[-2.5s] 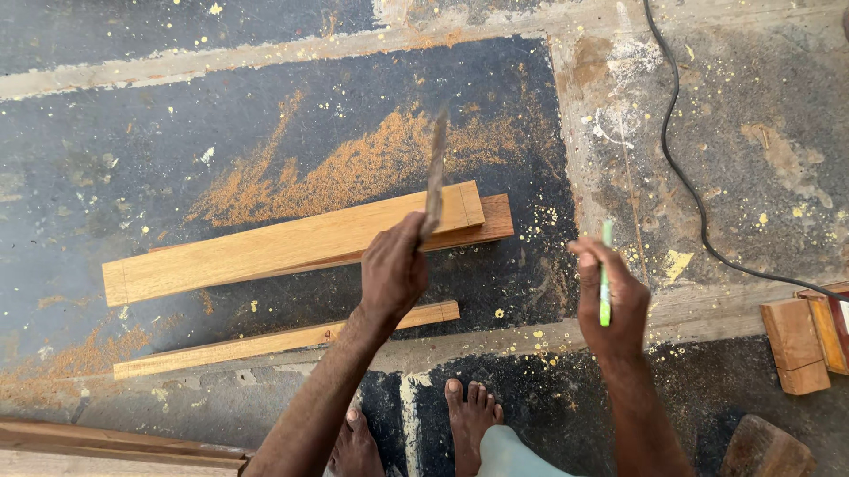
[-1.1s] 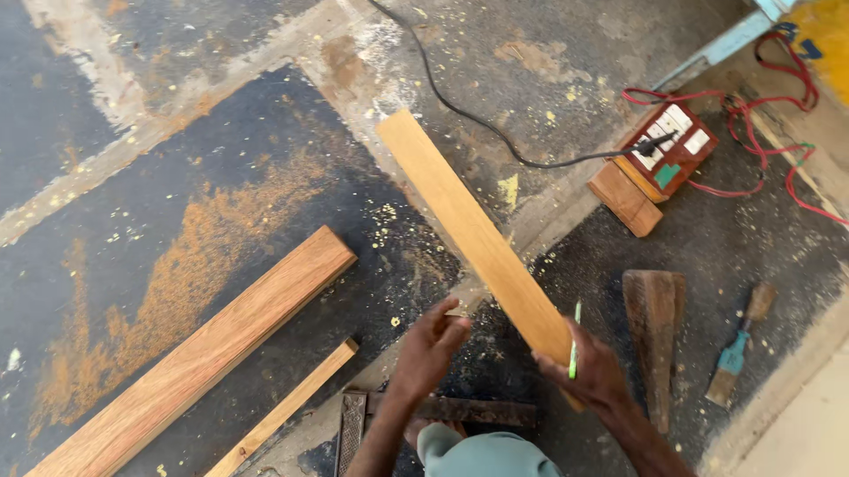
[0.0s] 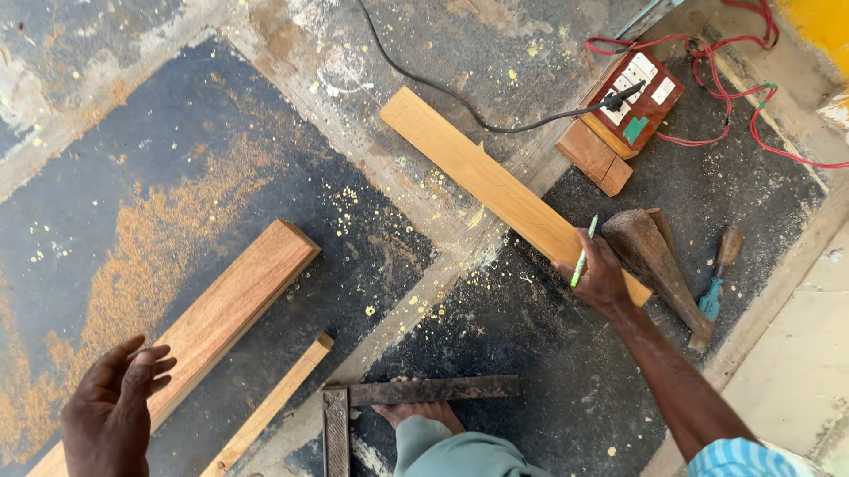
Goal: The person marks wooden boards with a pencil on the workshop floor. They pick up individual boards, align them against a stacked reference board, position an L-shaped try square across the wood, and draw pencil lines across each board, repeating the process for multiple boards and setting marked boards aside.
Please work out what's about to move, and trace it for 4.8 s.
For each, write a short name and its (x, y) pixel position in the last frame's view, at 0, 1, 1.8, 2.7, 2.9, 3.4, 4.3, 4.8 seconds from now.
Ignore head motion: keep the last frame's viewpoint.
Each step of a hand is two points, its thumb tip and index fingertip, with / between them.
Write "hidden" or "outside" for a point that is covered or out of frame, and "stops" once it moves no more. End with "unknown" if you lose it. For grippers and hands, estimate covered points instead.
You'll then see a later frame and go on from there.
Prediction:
metal L-shaped try square: (385, 394) (370, 382) (211, 262) (233, 218) (232, 218) (236, 215) (205, 237) (429, 165)
green pencil: (584, 250) (434, 355) (399, 226) (311, 190) (311, 191) (303, 194) (376, 184) (495, 190)
reddish wooden board with one pale face: (179, 355) (179, 355) (179, 355) (179, 355) (179, 355) (179, 355) (179, 355) (154, 368)
left hand: (145, 355)/(143, 341) (317, 401)/(304, 419) (295, 309)/(284, 267) (309, 300)/(290, 230) (310, 300)/(291, 229) (311, 300)/(294, 229) (249, 285)/(238, 264) (236, 347)/(187, 295)
right hand: (551, 261)/(576, 222) (423, 375)/(419, 358) (380, 224)/(366, 217) (306, 209)/(311, 210) (306, 209)/(311, 209) (295, 212)/(299, 206) (354, 209)/(355, 173) (457, 219)/(466, 213)

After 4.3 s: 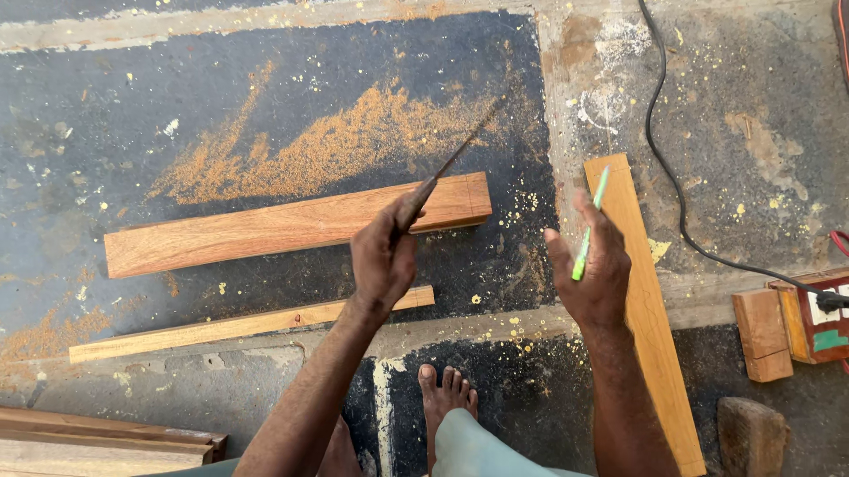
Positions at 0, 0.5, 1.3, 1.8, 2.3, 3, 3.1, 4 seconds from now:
metal L-shaped try square: (444, 168) (632, 245) (588, 252) (595, 266) (559, 241) (432, 210) (432, 208) (427, 191)
green pencil: (590, 225) (657, 304) (605, 311) (603, 328) (574, 306) (529, 265) (523, 256) (488, 227)
reddish wooden board with one pale face: (300, 224) (303, 226) (325, 273) (324, 281) (282, 229) (279, 211) (279, 210) (271, 207)
left hand: (416, 223)/(422, 202) (352, 257)/(357, 194) (358, 296)/(352, 258) (346, 306)/(358, 251) (311, 254)/(319, 192) (402, 197)/(403, 169) (405, 199)/(402, 174) (406, 194)/(400, 165)
right hand: (555, 231)/(579, 205) (601, 301)/(610, 303) (560, 313)/(571, 309) (565, 329)/(573, 330) (527, 312)/(538, 311) (508, 266)/(521, 245) (540, 251)/(529, 236) (474, 221)/(476, 213)

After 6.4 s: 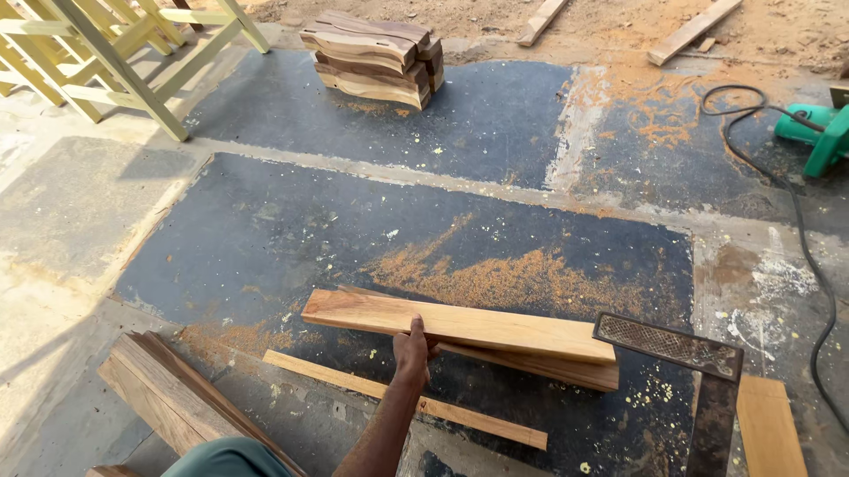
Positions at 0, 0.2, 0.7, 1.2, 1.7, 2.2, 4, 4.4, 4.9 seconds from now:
metal L-shaped try square: hidden (720, 407) (589, 344) (564, 342) (567, 344) (570, 345) (694, 408) (673, 396) (644, 379)
green pencil: hidden outside (708, 455) (642, 368) (627, 376) (623, 378) hidden hidden hidden
left hand: (416, 307)/(427, 316) (420, 322)/(423, 346) (532, 348)/(534, 307) (540, 391)/(561, 367) (531, 424)/(572, 384) (527, 424)/(575, 386) (490, 374)/(506, 323) (473, 357)/(477, 341) (477, 363)/(495, 308)

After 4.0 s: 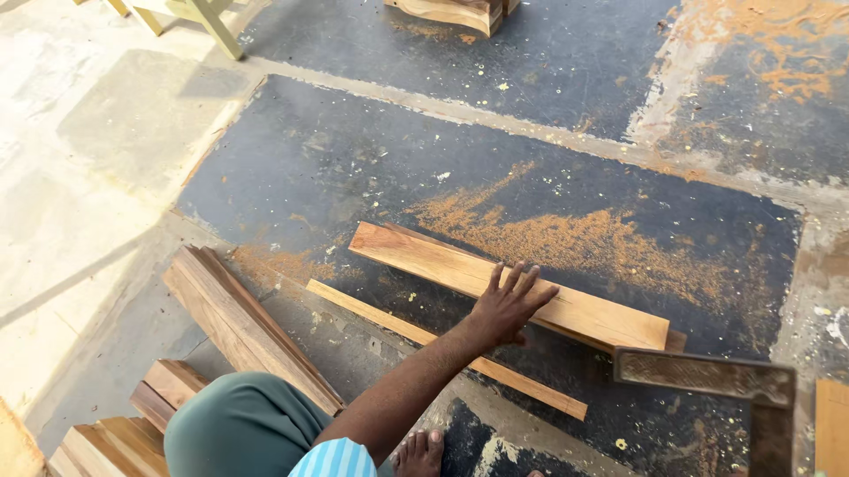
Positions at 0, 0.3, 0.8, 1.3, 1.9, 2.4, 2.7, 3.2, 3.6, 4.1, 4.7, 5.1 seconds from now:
metal L-shaped try square: (769, 411) (746, 393) (714, 369) (684, 347) (623, 348) (623, 351) (624, 352) (624, 360) (623, 363) (624, 364) (624, 364) (614, 381)
green pencil: hidden hidden hidden hidden (625, 409) (686, 428) (670, 426) (668, 432) (660, 420) (652, 419) (673, 428) (720, 428)
reddish wooden board with one pale face: (501, 284) (504, 292) (509, 282) (509, 288) (509, 288) (501, 269) (497, 280) (484, 290) stops
left hand: (533, 336)/(559, 286) (517, 315)/(522, 299) (520, 322)/(548, 269) (591, 308)/(600, 267) (604, 320)/(607, 281) (598, 338)/(603, 306) (595, 340)/(602, 314) (594, 353)/(600, 319) (595, 358)/(601, 318) (593, 350)/(599, 319) (596, 350)/(602, 317) (581, 350)/(593, 304)

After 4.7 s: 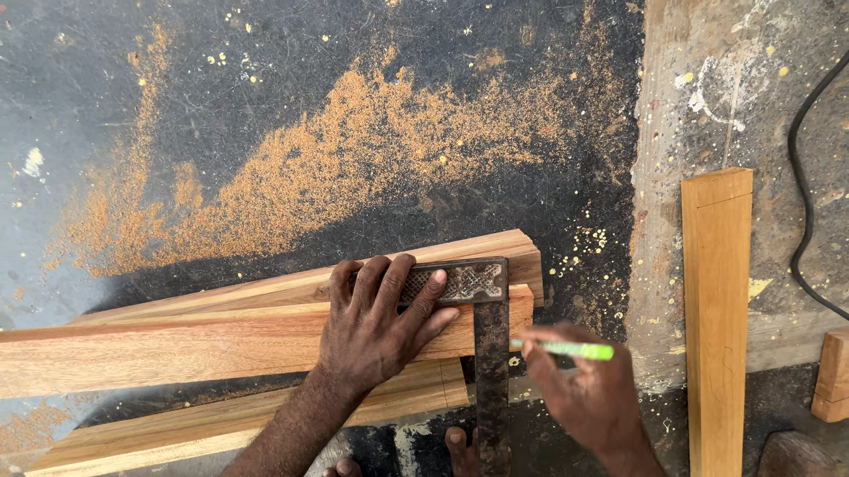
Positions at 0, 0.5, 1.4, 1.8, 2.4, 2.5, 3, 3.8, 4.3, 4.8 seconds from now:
metal L-shaped try square: (491, 331) (487, 351) (325, 395) (329, 391) (489, 274) (496, 257) (496, 232) (493, 222) (491, 224) (494, 236)
green pencil: (562, 348) (615, 359) (754, 457) (728, 443) (591, 306) (579, 290) (584, 279) (569, 269) (556, 224) (626, 352)
reddish wooden board with one pale face: (259, 344) (254, 353) (764, 375) (745, 407) stops
left hand: (451, 319)/(440, 272) (435, 319)/(419, 263) (265, 407)/(207, 377) (261, 419)/(200, 381) (439, 329)/(474, 311) (443, 319)/(489, 299) (430, 316)/(491, 277) (444, 330)/(507, 275) (447, 331)/(507, 276) (453, 301)/(491, 272)
right hand: (531, 349)/(524, 334) (573, 342)/(584, 307) (694, 438)/(765, 431) (701, 424)/(723, 411) (562, 319)/(552, 306) (551, 305)/(544, 295) (548, 296)/(544, 287) (546, 291)/(542, 280) (534, 241)/(536, 248) (597, 341)/(592, 308)

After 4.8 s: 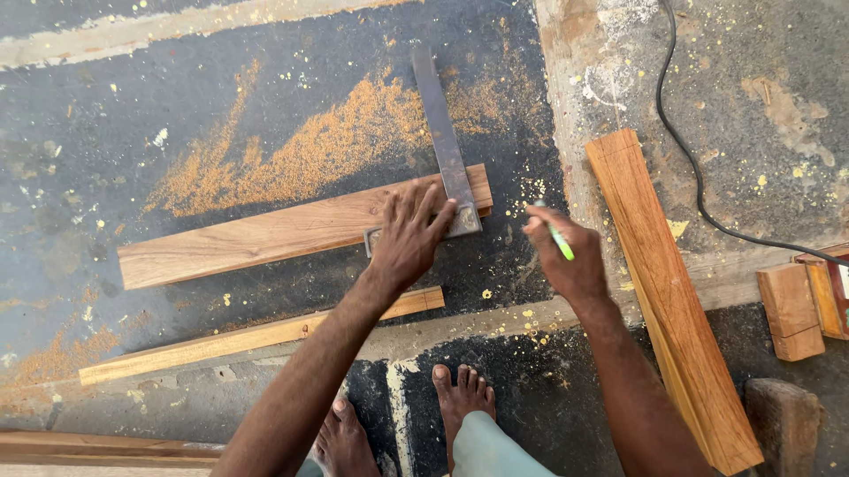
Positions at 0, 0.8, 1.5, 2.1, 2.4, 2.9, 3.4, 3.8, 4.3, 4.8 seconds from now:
metal L-shaped try square: (452, 170) (583, 179) (536, 203) (467, 219) (456, 220) (456, 209) (458, 212) (462, 215) (467, 224) (569, 186)
green pencil: (554, 235) (629, 238) (553, 278) (546, 273) (524, 243) (514, 235) (515, 238) (522, 271) (526, 280) (585, 311)
brown knotty wooden board: (305, 228) (331, 215) (313, 242) (308, 245) (303, 248) (303, 248) (303, 248) (303, 248) (303, 248) (313, 241)
left hand: (429, 231)/(453, 196) (359, 231)/(367, 176) (358, 256)/(331, 189) (441, 201)/(435, 168) (442, 212)/(426, 178) (439, 211)/(430, 185) (444, 218)/(433, 185) (452, 224)/(432, 184) (450, 219)/(434, 180) (368, 258)/(346, 202)
right hand: (529, 224)/(526, 208) (572, 217)/(594, 208) (516, 268)/(529, 270) (530, 257)/(528, 242) (507, 232)/(505, 216) (493, 228)/(493, 212) (493, 229)/(495, 217) (500, 267)/(495, 249) (501, 266)/(501, 254) (551, 287)/(550, 284)

